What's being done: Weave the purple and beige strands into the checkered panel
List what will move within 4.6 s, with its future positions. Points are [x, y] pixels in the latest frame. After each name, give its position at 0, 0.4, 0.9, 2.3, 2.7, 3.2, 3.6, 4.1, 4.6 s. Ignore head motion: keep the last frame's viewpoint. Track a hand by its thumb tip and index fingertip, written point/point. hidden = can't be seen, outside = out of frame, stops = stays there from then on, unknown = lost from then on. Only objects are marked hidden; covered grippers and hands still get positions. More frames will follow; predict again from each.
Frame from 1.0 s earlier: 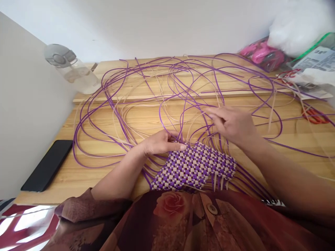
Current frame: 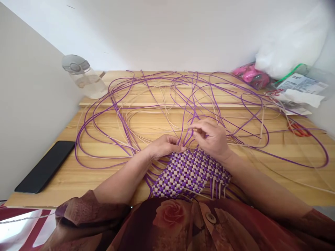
purple weaving strand: [193, 128] [190, 140] [184, 148] [187, 146] [186, 155] [188, 155] [186, 159] [189, 145] [198, 139]
right hand: [194, 131]/[190, 128] [198, 144]/[191, 139] [182, 158]/[178, 155] [198, 146]/[193, 144] [192, 148]/[193, 152] [193, 153]/[198, 160] [187, 176]/[190, 166] [192, 147]/[192, 151] [199, 141]/[197, 141]

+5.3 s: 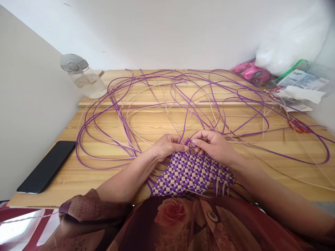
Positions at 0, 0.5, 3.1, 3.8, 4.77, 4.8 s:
purple weaving strand: [191, 143] [182, 141] hidden [185, 149] [186, 145] [186, 145]
left hand: [191, 149]/[186, 148] [191, 150]/[188, 148] [192, 149]/[190, 150] [187, 146]/[184, 142] [188, 142]/[183, 148] [189, 143]/[184, 148]
right hand: [191, 141]/[192, 142] [185, 141]/[184, 142] unknown

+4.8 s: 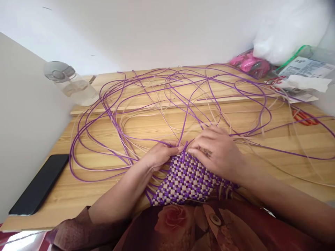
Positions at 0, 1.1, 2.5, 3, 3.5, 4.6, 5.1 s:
purple weaving strand: [185, 151] [188, 171] [214, 116] [215, 140] [215, 123] hidden [275, 56]
left hand: [187, 148]/[182, 153] [189, 152]/[184, 156] [183, 157]/[183, 160] [183, 159]/[182, 156] [183, 158]/[181, 157] [187, 150]/[180, 150] [187, 153]/[180, 151]
right hand: [190, 150]/[191, 150] [188, 178]/[190, 183] [220, 114]/[217, 112] [216, 143]/[215, 145] [222, 118]/[218, 120] unknown

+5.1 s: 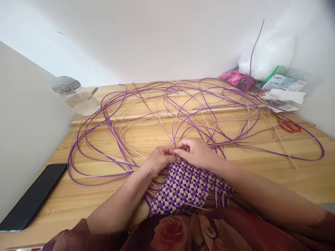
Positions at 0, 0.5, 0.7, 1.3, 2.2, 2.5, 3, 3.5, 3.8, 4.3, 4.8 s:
beige weaving strand: [181, 142] [187, 132] [186, 135] [181, 152] [178, 167] [178, 177] [177, 178] [179, 181] [179, 180] [176, 179] [175, 197]
left hand: [184, 159]/[177, 157] [182, 156]/[178, 156] [181, 156]/[178, 156] [183, 161]/[176, 164] [183, 161]/[180, 162] [183, 162]/[178, 164] [184, 162]/[180, 160] [182, 157]/[177, 160] stops
right hand: [176, 152]/[179, 155] [187, 142]/[187, 132] [190, 139]/[187, 133] [187, 158]/[194, 166] [179, 146]/[174, 149] [184, 157]/[186, 161] [189, 153]/[194, 159] [184, 158]/[187, 162] [186, 161]/[194, 169] [193, 164]/[196, 170] [185, 167]/[182, 169]

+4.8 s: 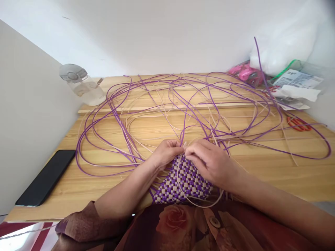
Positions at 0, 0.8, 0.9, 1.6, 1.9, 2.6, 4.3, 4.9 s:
purple and beige checkered woven panel: [188, 179] [190, 176] [190, 176] [193, 173] [195, 174] [193, 177] [196, 176] [195, 173]
beige weaving strand: [180, 185] [211, 155] [213, 146] hidden hidden hidden hidden hidden
right hand: [190, 157]/[187, 160] [188, 147]/[184, 148] [188, 145]/[187, 146] unknown

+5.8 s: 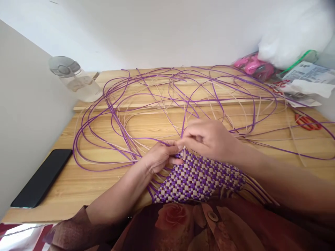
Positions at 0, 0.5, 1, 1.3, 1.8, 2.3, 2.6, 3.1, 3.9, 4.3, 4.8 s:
purple and beige checkered woven panel: [196, 176] [190, 179] [188, 180] [189, 180] [187, 180] [187, 181] [188, 180] [191, 181] [195, 175] stops
beige weaving strand: [184, 149] [183, 148] [182, 150] [182, 150] [181, 152] [181, 160] [183, 163] [184, 162] [204, 122] [196, 118] hidden
left hand: [186, 149]/[181, 150] [187, 148]/[182, 151] [186, 147]/[181, 150] [185, 149]/[181, 151] [186, 148]/[180, 150] [187, 148]/[181, 151] [186, 147]/[181, 151] [189, 150]/[182, 152] [189, 148]/[181, 150] [187, 159]/[183, 143] [187, 150]/[178, 146]
right hand: [180, 141]/[184, 145] [189, 159]/[184, 157] [186, 165]/[179, 158] [189, 155]/[180, 148] [186, 164]/[177, 165] [184, 171]/[178, 164] [188, 174]/[183, 178] [184, 168]/[181, 176] [213, 104]/[216, 109] [174, 147]/[174, 146] unknown

